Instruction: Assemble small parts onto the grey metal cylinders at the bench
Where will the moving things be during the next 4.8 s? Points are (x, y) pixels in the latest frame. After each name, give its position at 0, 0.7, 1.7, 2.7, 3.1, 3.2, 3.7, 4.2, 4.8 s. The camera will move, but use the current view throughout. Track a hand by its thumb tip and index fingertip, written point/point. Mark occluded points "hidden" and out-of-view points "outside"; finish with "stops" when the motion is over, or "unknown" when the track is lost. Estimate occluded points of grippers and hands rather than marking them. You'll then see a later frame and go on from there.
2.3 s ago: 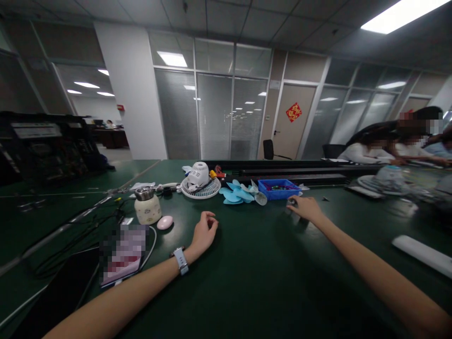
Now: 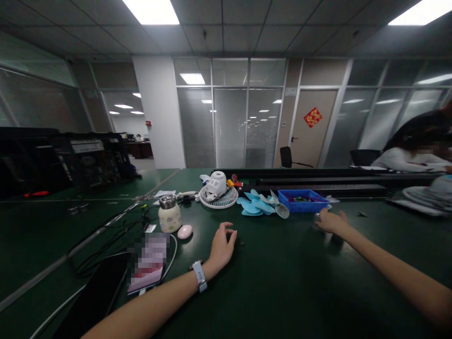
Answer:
grey metal cylinder: (338, 234) (338, 234) (338, 234) (338, 234) (341, 233) (328, 231) (255, 243) (254, 248) (288, 229)
left hand: (235, 232)/(232, 226) (229, 231)/(230, 226) (230, 233)/(231, 228) (232, 233)/(232, 228) (233, 231)/(229, 225) (234, 231)/(229, 224) (249, 239)/(244, 223) (253, 240)/(244, 221) (245, 244)/(238, 229)
right hand: (317, 220)/(318, 215) (243, 244)/(233, 238) (318, 214)/(317, 213) (330, 221)/(335, 211) (332, 230)/(339, 226) (318, 231)/(322, 224) (249, 253)/(249, 239) (250, 257)/(250, 240) (283, 236)/(286, 225)

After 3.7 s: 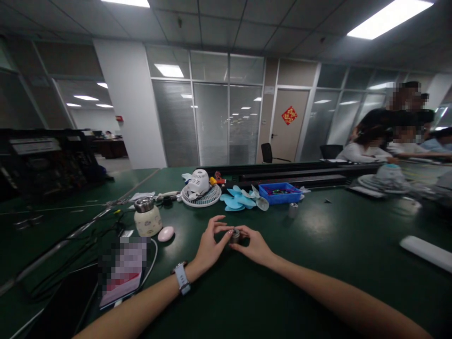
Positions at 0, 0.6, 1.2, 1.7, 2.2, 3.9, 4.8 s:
grey metal cylinder: (236, 236) (236, 241) (266, 220) (301, 216) stops
left hand: (230, 233)/(225, 218) (234, 234)/(225, 217) (227, 238)/(220, 225) (221, 228)/(216, 223) (213, 229)/(209, 221) (184, 211)/(195, 211) (221, 242)/(219, 234)
right hand: (231, 246)/(230, 233) (232, 250)/(232, 234) (261, 226)/(264, 216) (296, 218)/(302, 211) (227, 243)/(225, 236) (366, 210)/(331, 196) (284, 206)/(288, 204)

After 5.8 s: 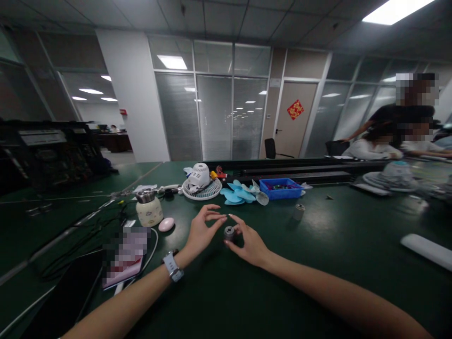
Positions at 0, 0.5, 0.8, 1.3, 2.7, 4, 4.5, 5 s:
grey metal cylinder: (230, 234) (247, 229) (303, 217) (308, 216) (303, 218) (313, 215) stops
grey metal cylinder: (299, 212) (299, 212) (299, 212) (299, 212) (299, 212) (299, 212) (278, 211) (232, 232)
tiny dark metal part: hidden (223, 234) (223, 234) (223, 234) (305, 209) hidden hidden hidden
left hand: (226, 221)/(220, 210) (220, 227)/(218, 215) (216, 223)/(215, 219) (213, 222)/(210, 218) (212, 225)/(210, 218) (211, 228)/(211, 220) (214, 226)/(213, 219) (232, 231)/(227, 217)
right hand: (229, 244)/(230, 216) (248, 233)/(245, 218) (298, 220)/(297, 210) (300, 218)/(308, 203) (311, 210)/(308, 210) (302, 214)/(307, 204) (274, 212)/(281, 210) (227, 242)/(230, 233)

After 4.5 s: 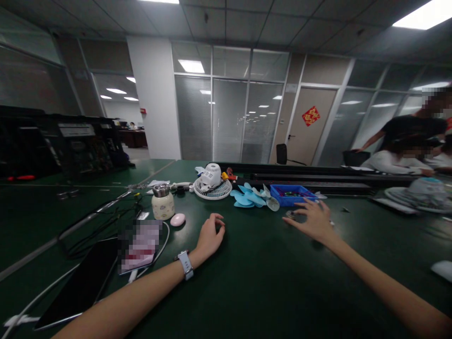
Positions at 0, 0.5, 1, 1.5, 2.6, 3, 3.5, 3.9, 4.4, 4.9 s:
grey metal cylinder: (326, 227) (325, 228) (325, 228) (325, 228) (325, 228) (325, 228) (325, 228) (325, 228) (325, 224) (247, 234)
grey metal cylinder: (290, 218) (242, 233) (239, 237) (298, 204) (310, 215) stops
tiny dark metal part: hidden hidden hidden (231, 233) (232, 233) (308, 205) (311, 207) hidden hidden hidden
left hand: (223, 225)/(223, 219) (243, 233)/(238, 218) (232, 235)/(229, 219) (226, 222)/(224, 218) (221, 221)/(216, 215) (222, 222)/(217, 215) (222, 222)/(217, 215) (223, 223)/(218, 216) (223, 224)/(218, 216) (241, 230)/(237, 218)
right hand: (285, 218)/(293, 217) (236, 243)/(239, 234) (232, 245)/(236, 232) (292, 210)/(292, 203) (234, 233)/(233, 229) (310, 202)/(311, 203) (312, 206)/(313, 206) (313, 208)/(313, 207) (313, 224)/(318, 216) (239, 244)/(240, 222)

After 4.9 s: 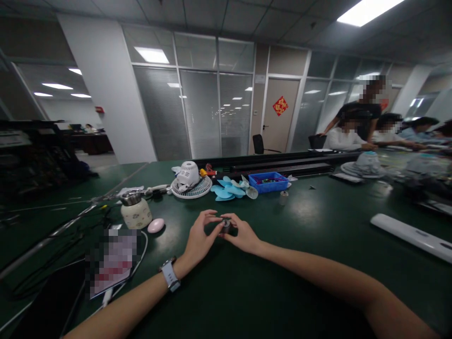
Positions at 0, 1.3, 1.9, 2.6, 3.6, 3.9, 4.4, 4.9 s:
grey metal cylinder: (226, 226) (298, 204) (296, 207) stops
grey metal cylinder: (284, 199) (284, 199) (284, 199) (284, 199) (283, 194) (278, 194) (227, 222) (224, 230)
tiny dark metal part: hidden hidden (214, 228) (290, 192) hidden hidden hidden hidden
left hand: (221, 224)/(216, 213) (215, 225)/(211, 218) (209, 217)/(208, 215) (206, 217)/(204, 216) (206, 219)/(205, 217) (206, 220)/(205, 216) (222, 224)/(215, 211) (218, 218)/(208, 206)
right hand: (221, 236)/(220, 216) (291, 204)/(296, 194) (239, 227)/(233, 216) (291, 192)/(289, 192) (278, 197)/(283, 190) (273, 197)/(273, 192) (223, 234)/(217, 210) (220, 241)/(218, 213)

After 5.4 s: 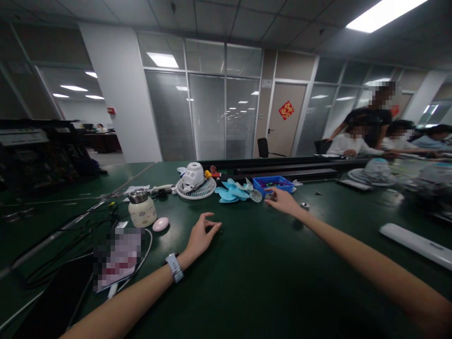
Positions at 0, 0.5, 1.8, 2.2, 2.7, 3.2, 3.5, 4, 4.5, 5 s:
grey metal cylinder: (304, 207) (304, 207) (304, 207) (304, 207) (305, 208) (260, 217) (228, 230) (224, 231) (245, 212) (294, 208)
grey metal cylinder: (270, 196) (284, 198) (286, 201) stops
tiny dark metal part: hidden (221, 231) (285, 196) hidden hidden hidden hidden hidden hidden hidden
left hand: (219, 224)/(214, 215) (210, 221)/(208, 216) (208, 224)/(206, 219) (210, 223)/(206, 219) (212, 223)/(207, 219) (217, 221)/(212, 216) (222, 225)/(216, 216) (219, 217)/(213, 209) (220, 234)/(217, 219) (221, 235)/(216, 221)
right hand: (266, 201)/(265, 191) (284, 201)/(284, 196) (285, 194)/(287, 195) (283, 201)/(284, 195) (293, 203)/(301, 194) (251, 223)/(253, 202) (222, 241)/(224, 213) (223, 240)/(225, 214) (254, 218)/(258, 200) (294, 208)/(300, 199)

